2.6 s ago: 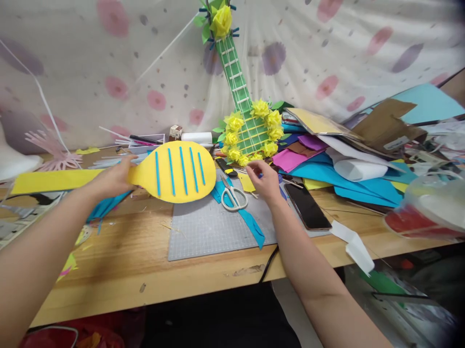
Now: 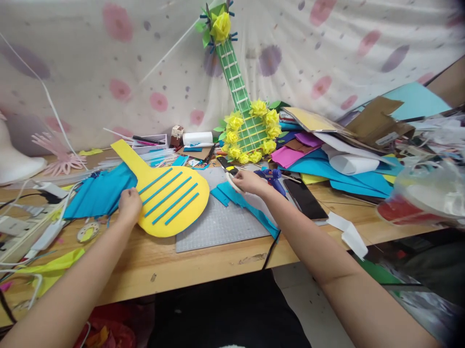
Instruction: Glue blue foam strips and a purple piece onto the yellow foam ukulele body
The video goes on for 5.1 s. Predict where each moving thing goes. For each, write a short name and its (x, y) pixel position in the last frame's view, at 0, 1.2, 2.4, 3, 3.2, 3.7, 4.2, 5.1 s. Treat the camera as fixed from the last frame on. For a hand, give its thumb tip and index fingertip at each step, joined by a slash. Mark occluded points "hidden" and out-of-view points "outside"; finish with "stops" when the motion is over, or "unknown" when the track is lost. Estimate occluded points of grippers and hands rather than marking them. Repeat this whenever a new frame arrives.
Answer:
yellow foam ukulele body: (166, 196) (161, 195) (151, 190) (148, 190) (148, 190) (147, 190) (148, 190) (171, 207)
white-handled scissors: (232, 181) (214, 178) (207, 173) (207, 171) (203, 170) (202, 169) (207, 168) (206, 175)
left hand: (136, 187)/(138, 189) (188, 160)/(192, 166) (175, 156)/(179, 152) (175, 156)/(178, 151) (173, 156)/(174, 147) (174, 156)/(175, 145) (174, 156)/(175, 146) (169, 170)/(171, 164)
right hand: (231, 180)/(235, 185) (211, 191)/(220, 189) (208, 190)/(216, 181) (207, 186)/(216, 180) (205, 187)/(213, 179) (205, 187)/(213, 178) (207, 183)/(214, 177) (208, 189)/(215, 184)

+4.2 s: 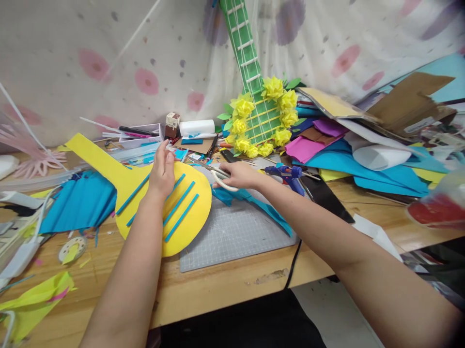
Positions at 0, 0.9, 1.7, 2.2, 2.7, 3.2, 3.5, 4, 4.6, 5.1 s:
yellow foam ukulele body: (139, 199) (170, 214) (175, 218) (176, 218) (176, 218) (176, 218) (176, 218) (175, 219) (165, 220) (169, 230)
white-handled scissors: (215, 173) (215, 182) (218, 186) (218, 185) (219, 186) (219, 183) (220, 182) (221, 177) (226, 185) (246, 205)
left hand: (170, 155)/(170, 141) (164, 171)/(167, 162) (169, 175)/(171, 165) (169, 175)/(171, 165) (170, 176)/(172, 165) (171, 176)/(173, 165) (172, 176)/(174, 165) (172, 176)/(175, 166) (155, 169)/(165, 161) (198, 195)/(200, 184)
right hand: (212, 186)/(219, 177) (214, 193)/(221, 185) (218, 197)/(225, 187) (217, 196)/(226, 187) (217, 198)/(226, 190) (221, 196)/(228, 187) (223, 195)/(229, 186) (221, 186)/(229, 180) (227, 186)/(233, 180) (212, 187)/(205, 173)

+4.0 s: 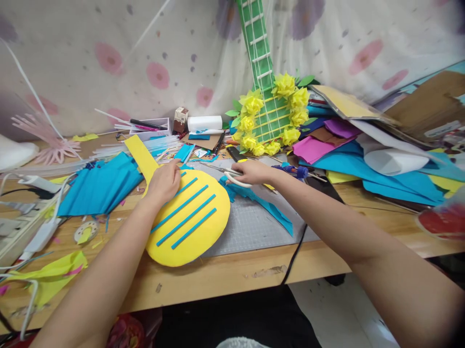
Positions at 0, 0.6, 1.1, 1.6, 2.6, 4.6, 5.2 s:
yellow foam ukulele body: (180, 211) (170, 211) (174, 221) (175, 221) (163, 203) (200, 220) (167, 105)
white-handled scissors: (226, 172) (231, 180) (249, 200) (249, 200) (249, 200) hidden (231, 185)
left hand: (179, 169)/(182, 160) (163, 162)/(173, 155) (203, 189)/(206, 179) (203, 189)/(205, 178) (133, 177)/(129, 177) (159, 195)/(178, 181) (123, 143)/(105, 115)
right hand: (226, 182)/(234, 176) (232, 182)/(238, 176) (217, 182)/(211, 169) (205, 188)/(202, 175) (211, 182)/(204, 175) (222, 190)/(218, 187) (237, 171)/(235, 169)

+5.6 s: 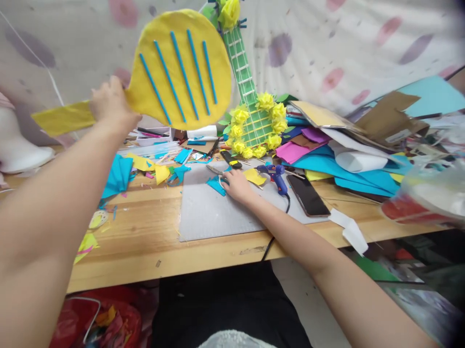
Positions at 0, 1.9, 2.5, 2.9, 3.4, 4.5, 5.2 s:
yellow foam ukulele body: (173, 75) (187, 168) (196, 168) (194, 161) stops
white-handled scissors: (220, 176) (233, 178) stops
left hand: (146, 118)/(122, 91) (170, 190)/(157, 178) (187, 189)/(172, 178) (154, 184)/(154, 181) (158, 187)/(161, 183) (162, 189)/(164, 185) (162, 189)/(164, 185)
right hand: (223, 182)/(222, 178) (257, 184)/(255, 178) (224, 181)/(222, 180) (190, 184)/(191, 187) (187, 184)/(187, 182) (189, 185)/(191, 184) unknown

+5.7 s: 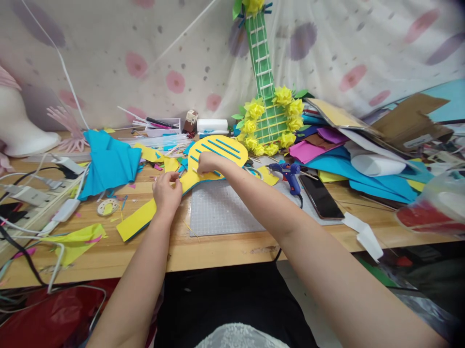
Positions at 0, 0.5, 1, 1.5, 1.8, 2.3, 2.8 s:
short white stick: hidden hidden hidden (196, 172) (211, 183) (208, 180) hidden
left hand: (176, 181)/(179, 176) (173, 181)/(176, 177) (174, 182)/(177, 178) (198, 168)/(195, 168) (210, 174)/(209, 176) (206, 174)/(205, 176) (186, 171)/(188, 172)
right hand: (205, 174)/(205, 173) (202, 176)/(204, 176) (201, 175)/(202, 176) (198, 177)/(198, 177) (239, 162)/(238, 164) (248, 175)/(248, 170) (238, 153)/(242, 154)

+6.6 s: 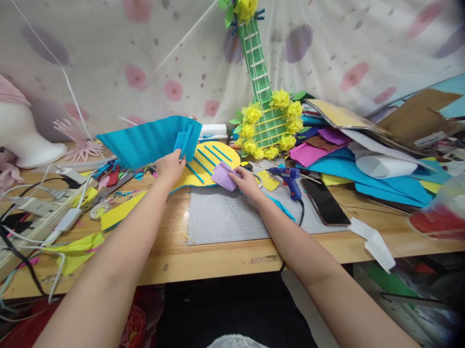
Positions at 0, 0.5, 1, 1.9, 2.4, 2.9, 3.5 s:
pleated blue paper sheet: (153, 141) (145, 150) (137, 159) stops
small purple piece: (224, 176) (225, 174) (226, 173) (211, 177) (212, 176) (212, 177) (218, 172)
right hand: (229, 174)/(232, 177) (230, 172)/(232, 175) (231, 174)/(235, 167) (213, 182)/(219, 175) (208, 188)/(215, 172) (217, 181)/(223, 167) (223, 177)/(229, 173)

